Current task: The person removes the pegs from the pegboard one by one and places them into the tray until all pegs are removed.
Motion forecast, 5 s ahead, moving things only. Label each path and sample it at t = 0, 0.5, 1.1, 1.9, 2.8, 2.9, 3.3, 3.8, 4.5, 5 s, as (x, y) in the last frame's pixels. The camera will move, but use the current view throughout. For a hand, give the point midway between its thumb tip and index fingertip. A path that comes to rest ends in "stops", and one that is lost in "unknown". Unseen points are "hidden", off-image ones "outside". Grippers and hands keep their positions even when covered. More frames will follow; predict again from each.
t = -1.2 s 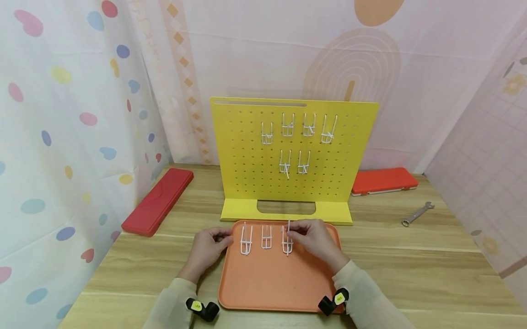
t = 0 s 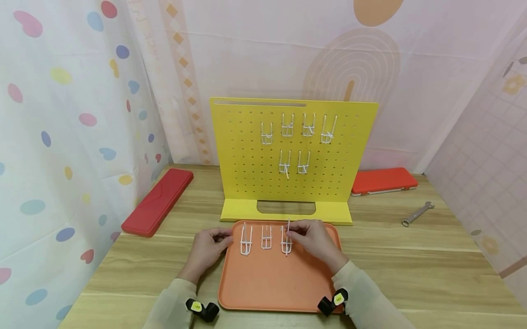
right hand: (273, 230) (274, 230) (277, 221) (307, 180) (318, 142) (317, 140) (313, 137) stops

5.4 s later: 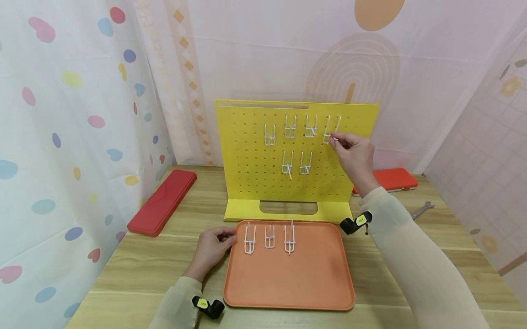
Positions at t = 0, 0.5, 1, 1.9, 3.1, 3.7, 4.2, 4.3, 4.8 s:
white wire peg hook: (331, 133) (333, 144) (330, 165) (323, 200) (314, 232) (310, 240) stops
right hand: (316, 137) (321, 146) (319, 165) (314, 196) (301, 223) (296, 231) stops

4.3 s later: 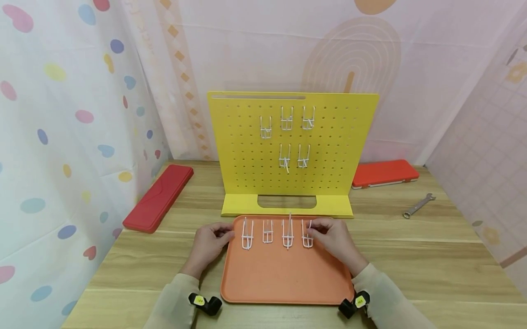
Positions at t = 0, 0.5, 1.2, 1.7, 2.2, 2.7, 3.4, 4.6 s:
right hand: (294, 228) (294, 230) (293, 230) (293, 230) (296, 222) (304, 198) (299, 172) (288, 165)

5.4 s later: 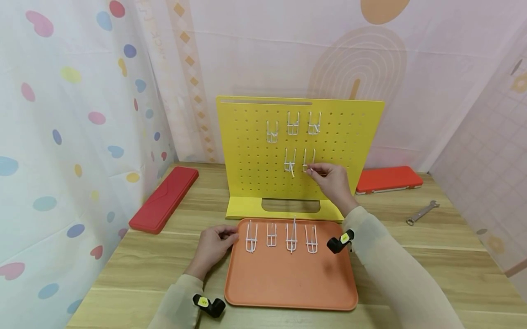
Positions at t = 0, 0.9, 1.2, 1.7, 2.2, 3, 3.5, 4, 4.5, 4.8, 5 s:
white wire peg hook: (309, 163) (309, 162) (311, 163) (322, 176) (335, 199) (333, 232) (331, 238) stops
right hand: (294, 169) (295, 169) (297, 169) (311, 179) (326, 200) (323, 225) (319, 228) (319, 230) stops

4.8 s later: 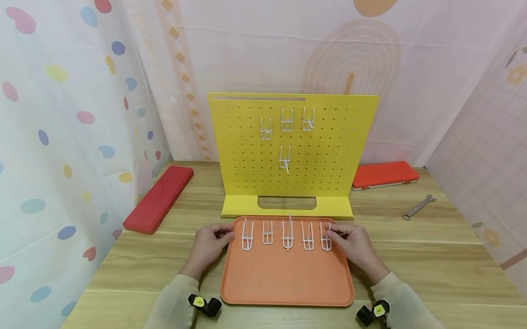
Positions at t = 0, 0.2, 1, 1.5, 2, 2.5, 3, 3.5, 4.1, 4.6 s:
right hand: (313, 229) (313, 229) (313, 230) (313, 230) (312, 229) (325, 219) (333, 225) (334, 226) (330, 229) (312, 194)

